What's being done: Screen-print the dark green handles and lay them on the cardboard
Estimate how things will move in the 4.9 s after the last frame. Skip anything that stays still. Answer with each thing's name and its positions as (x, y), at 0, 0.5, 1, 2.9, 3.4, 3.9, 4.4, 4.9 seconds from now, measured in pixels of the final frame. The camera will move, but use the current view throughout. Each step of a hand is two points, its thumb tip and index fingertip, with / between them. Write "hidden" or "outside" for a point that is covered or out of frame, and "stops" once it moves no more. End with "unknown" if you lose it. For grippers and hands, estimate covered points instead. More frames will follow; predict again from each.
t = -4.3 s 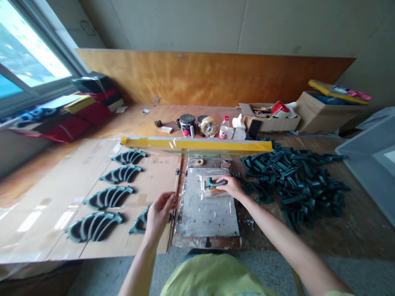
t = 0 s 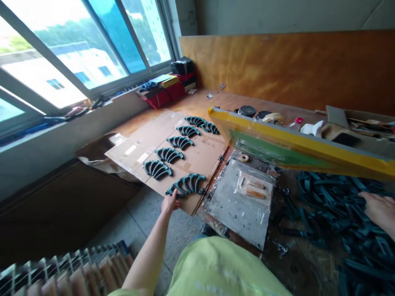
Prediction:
screen-printing frame with yellow tape: (290, 150) (290, 150) (290, 150) (290, 150) (290, 150) (250, 180) (235, 196) (235, 196)
small squeegee: hidden hidden hidden (265, 149) (265, 149) (265, 149) (257, 165) (259, 182)
nested bunch of dark green handles: (189, 184) (189, 183) (187, 184) (207, 137) stops
dark green handle: (173, 191) (173, 189) (173, 190) (197, 136) hidden hidden hidden hidden
left hand: (178, 188)/(178, 198) (191, 188)/(188, 185) (200, 186)/(196, 185) (216, 144)/(211, 140) (209, 147)/(208, 147) (208, 145)/(218, 154) (214, 182)/(213, 176) (213, 182)/(213, 177)

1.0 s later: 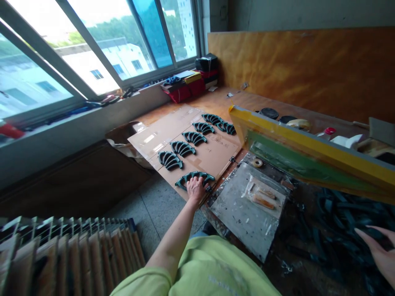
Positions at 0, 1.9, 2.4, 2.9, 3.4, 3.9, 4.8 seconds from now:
screen-printing frame with yellow tape: (302, 155) (302, 155) (302, 155) (262, 187) (242, 201) (242, 200) (286, 162)
small squeegee: hidden (283, 157) (283, 157) (283, 157) (271, 173) (271, 192) hidden
nested bunch of dark green handles: (196, 179) (221, 135) stops
dark green handle: (181, 183) (212, 133) hidden hidden hidden hidden hidden
left hand: (207, 184)/(203, 182) (229, 145)/(225, 139) (222, 146)/(222, 146) (223, 144)/(231, 154) (222, 182)/(222, 176) (221, 181)/(222, 177) (233, 129)/(239, 139)

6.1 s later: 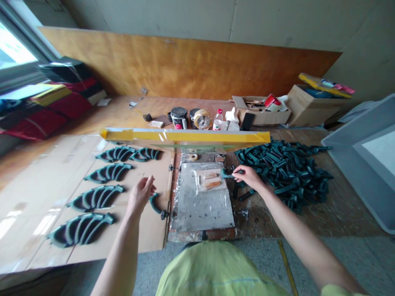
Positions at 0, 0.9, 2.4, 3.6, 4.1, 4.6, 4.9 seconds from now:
screen-printing frame with yellow tape: (188, 141) (198, 187) (196, 198) (188, 140) (188, 140) (197, 194) (198, 196)
dark green handle: (231, 174) hidden hidden hidden (146, 205) stops
dark green handle: hidden hidden hidden (243, 175) (208, 179) hidden hidden
right hand: (233, 175)/(232, 174) (224, 166)/(221, 162) (203, 156)/(198, 142) (252, 182)/(247, 172) (214, 180)/(208, 179) (228, 164)/(225, 160) (207, 158)/(204, 148)

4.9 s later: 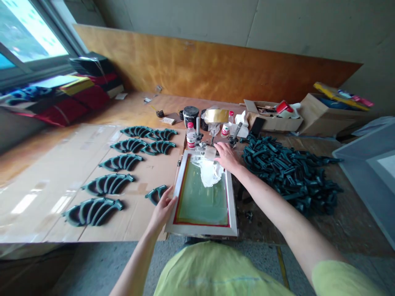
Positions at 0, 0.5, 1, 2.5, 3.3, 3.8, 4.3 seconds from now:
screen-printing frame with yellow tape: (204, 193) (204, 193) (204, 193) (190, 137) (207, 142) (204, 194) (205, 194)
small squeegee: (210, 153) (216, 177) (215, 178) hidden hidden (212, 153) (215, 164)
dark green handle: hidden hidden hidden (142, 208) (146, 204) (149, 201) (149, 201)
left hand: (177, 197)/(172, 188) (177, 197)/(176, 192) (178, 197)/(176, 192) (149, 207)/(153, 215) (156, 135)/(171, 145) (177, 195)/(172, 187) (177, 195)/(176, 190)
right hand: (217, 157)/(214, 147) (222, 179)/(217, 182) (218, 181)/(213, 181) (260, 176)/(260, 181) (218, 182)/(212, 179) (213, 158)/(212, 149) (216, 165)/(215, 164)

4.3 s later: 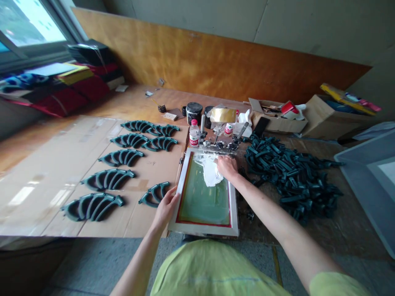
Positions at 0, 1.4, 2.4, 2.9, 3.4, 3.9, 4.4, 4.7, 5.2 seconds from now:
screen-printing frame with yellow tape: (206, 192) (219, 145) (221, 137) (221, 137) (212, 186) (206, 193) (206, 193) (205, 194) (215, 172)
small squeegee: (218, 163) hidden hidden hidden (217, 145) (215, 159) (216, 172) (218, 177) (221, 143)
dark green handle: hidden (218, 177) (140, 207) stops
dark green handle: hidden hidden (245, 174) (219, 177) hidden hidden hidden hidden hidden
left hand: (180, 194)/(178, 188) (165, 140)/(177, 144) (148, 207)/(150, 216) (158, 160)/(162, 161) (160, 173)/(172, 174) (178, 198)/(173, 190) (178, 198)/(176, 192) (178, 198)/(176, 192) (159, 157)/(172, 158)
right hand: (219, 164)/(218, 163) (240, 155)/(239, 155) (247, 178)/(245, 171) (227, 179)/(220, 177) (238, 167)/(234, 163) (216, 163)/(215, 162) (220, 174)/(218, 176) (220, 179)/(215, 179) (239, 154)/(238, 153)

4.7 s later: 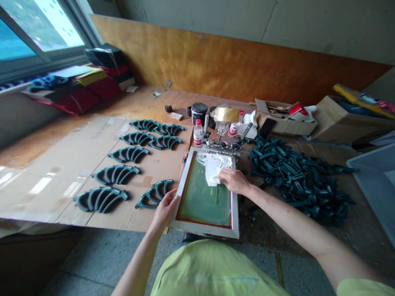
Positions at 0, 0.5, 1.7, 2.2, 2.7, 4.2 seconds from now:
screen-printing frame with yellow tape: (207, 193) (216, 171) (236, 140) (236, 140) (236, 140) (216, 174)
small squeegee: (220, 177) (223, 143) stops
dark green handle: (152, 194) (152, 194) (152, 194) (153, 195) (154, 191) (156, 158)
dark green handle: (143, 201) (143, 201) (143, 201) (147, 202) (146, 195) (150, 159)
dark green handle: hidden hidden (139, 213) (138, 213) (136, 203) (145, 159)
dark green handle: hidden hidden hidden (257, 180) (217, 178) hidden
left hand: (180, 196)/(178, 190) (161, 154)/(174, 156) (144, 210)/(153, 216) (169, 191)/(160, 196) (168, 193)/(158, 195) (170, 150)/(182, 158)
right hand: (222, 179)/(216, 179) (242, 155)/(241, 154) (260, 184)/(264, 186) (255, 184)/(259, 179) (221, 181)/(218, 180) unknown

